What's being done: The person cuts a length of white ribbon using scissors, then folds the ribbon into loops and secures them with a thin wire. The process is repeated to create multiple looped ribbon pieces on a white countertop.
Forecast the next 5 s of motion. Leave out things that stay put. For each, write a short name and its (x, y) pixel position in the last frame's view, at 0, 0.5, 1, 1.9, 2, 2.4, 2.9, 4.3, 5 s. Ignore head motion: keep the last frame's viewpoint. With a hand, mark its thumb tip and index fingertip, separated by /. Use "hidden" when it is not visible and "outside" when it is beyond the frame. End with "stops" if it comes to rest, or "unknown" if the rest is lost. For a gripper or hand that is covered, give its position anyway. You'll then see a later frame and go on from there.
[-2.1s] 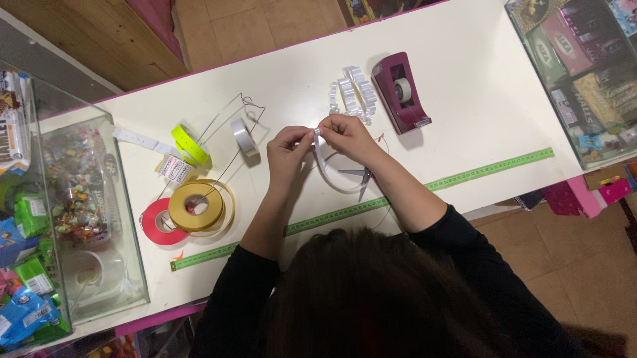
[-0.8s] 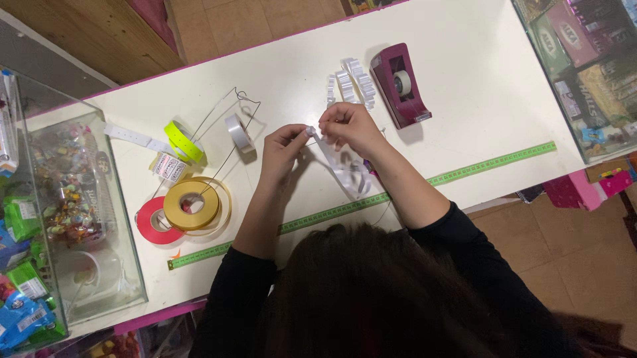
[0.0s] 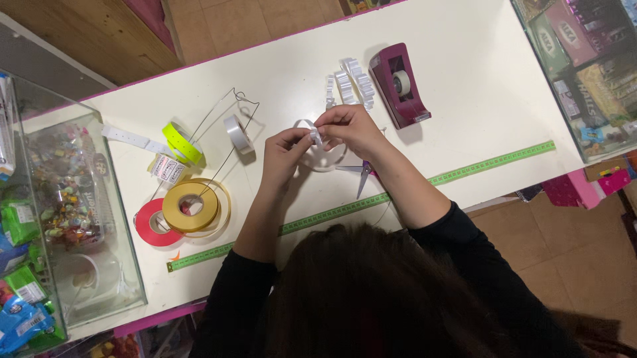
left hand: (314, 136)/(314, 133) (309, 135)/(309, 130) (312, 137)/(311, 132) (311, 134)/(313, 130) (312, 133)/(313, 131) (312, 136)/(311, 133) (319, 148)/(319, 145) (315, 148)/(316, 148) (304, 137)/(303, 135)
right hand: (318, 130)/(314, 123) (317, 129)/(327, 121) (314, 131)/(331, 124) (315, 132)/(326, 120) (315, 132)/(324, 120) (311, 136)/(318, 120) (316, 133)/(324, 120) (314, 135)/(306, 128) (309, 134)/(307, 126)

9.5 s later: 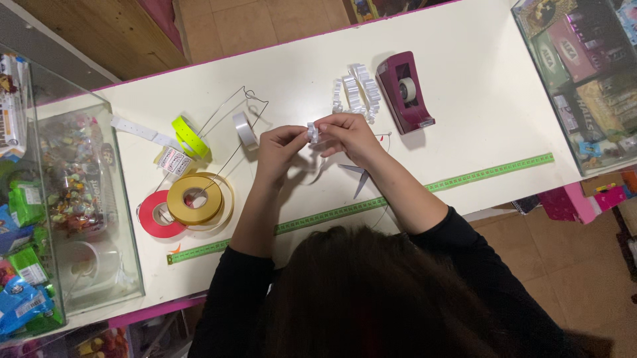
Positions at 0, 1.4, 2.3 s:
right hand: (320, 127)/(314, 124) (322, 128)/(337, 121) (321, 132)/(335, 123)

